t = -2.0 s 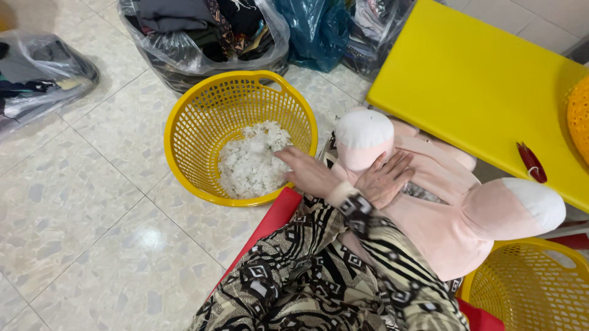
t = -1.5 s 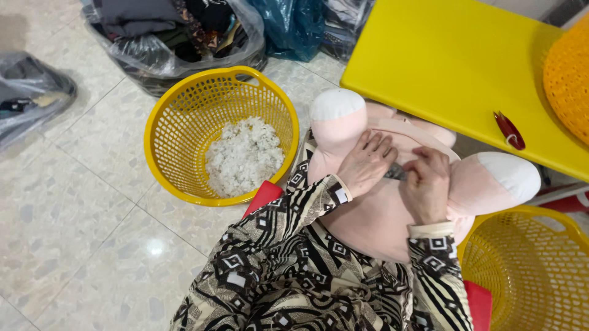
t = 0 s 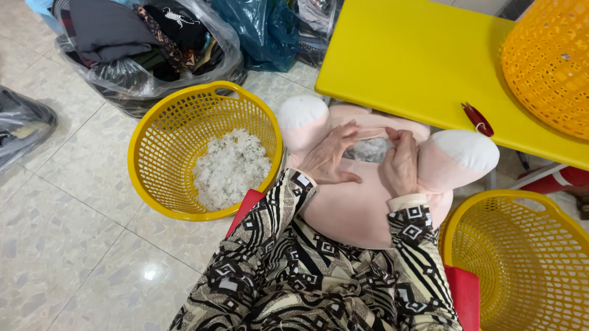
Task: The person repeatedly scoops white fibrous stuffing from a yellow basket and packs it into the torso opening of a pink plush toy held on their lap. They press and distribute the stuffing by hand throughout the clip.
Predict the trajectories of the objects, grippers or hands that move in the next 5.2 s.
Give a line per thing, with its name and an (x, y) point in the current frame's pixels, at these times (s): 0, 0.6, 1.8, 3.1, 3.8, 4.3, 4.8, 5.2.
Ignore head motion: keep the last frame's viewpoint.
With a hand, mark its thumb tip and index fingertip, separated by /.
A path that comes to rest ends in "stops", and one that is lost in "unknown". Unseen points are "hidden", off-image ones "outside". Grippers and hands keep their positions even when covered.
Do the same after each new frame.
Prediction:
white stuffing clump: hidden hidden hidden (359, 154) (376, 140) hidden hidden hidden
left hand: (362, 184)/(361, 136) (363, 184)/(360, 120) (368, 157)/(374, 134) (348, 180)/(340, 122) (348, 177)/(344, 124) (333, 128)/(314, 110) (348, 171)/(344, 126) (348, 174)/(344, 124)
right hand: (394, 149)/(393, 136) (365, 156)/(372, 143) (367, 143)/(368, 134) (367, 159)/(360, 145) (372, 142)/(373, 129) (315, 136)/(309, 117) (351, 154)/(361, 128) (369, 150)/(366, 140)

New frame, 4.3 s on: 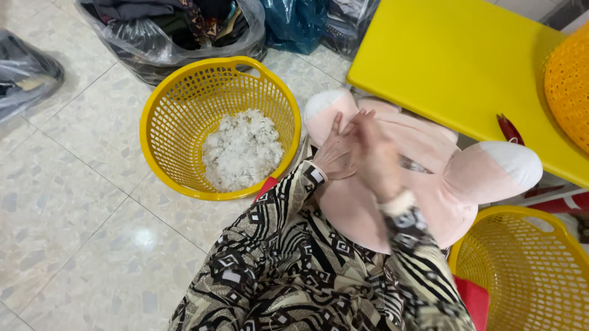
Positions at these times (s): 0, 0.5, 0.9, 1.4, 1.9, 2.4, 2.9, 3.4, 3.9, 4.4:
pink plush toy: (403, 180) (405, 182) (406, 185) (405, 186) (410, 186) (401, 182) (407, 187) (405, 190) (407, 189) (420, 195)
white stuffing clump: hidden (387, 150) (394, 152) (389, 168) (360, 139) hidden hidden hidden hidden hidden
white stuffing clump: hidden hidden hidden hidden hidden hidden (416, 165) (428, 173) (425, 170) hidden
left hand: (369, 131)/(352, 110) (379, 178)/(383, 131) (378, 181)/(384, 129) (376, 178)/(396, 151) (381, 167)/(382, 150) (387, 173)/(388, 140) (396, 191)/(407, 144) (401, 196)/(404, 138) (406, 183)/(418, 166) (410, 199)/(423, 170)
right hand: (355, 138)/(353, 118) (385, 160)/(401, 136) (404, 160)/(404, 148) (404, 178)/(398, 165) (374, 144)/(371, 121) (424, 164)/(421, 159) (419, 181)/(433, 164) (435, 176)/(435, 167) (428, 167)/(433, 159) (294, 161)/(293, 130)

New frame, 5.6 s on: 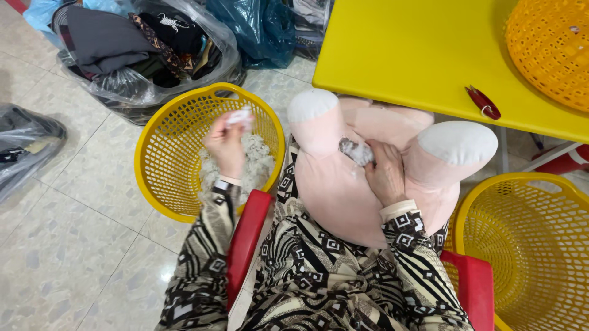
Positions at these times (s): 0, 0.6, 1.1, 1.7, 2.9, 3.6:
left hand: (238, 124)/(240, 116) (360, 173)/(367, 135) (362, 180)/(357, 117) (361, 165)/(367, 156) (361, 181)/(345, 121) (358, 176)/(365, 143)
right hand: (370, 162)/(369, 143) (365, 162)/(376, 146) (366, 164)/(362, 146) (376, 168)/(376, 156) (346, 136)/(346, 125) (363, 162)/(357, 154)

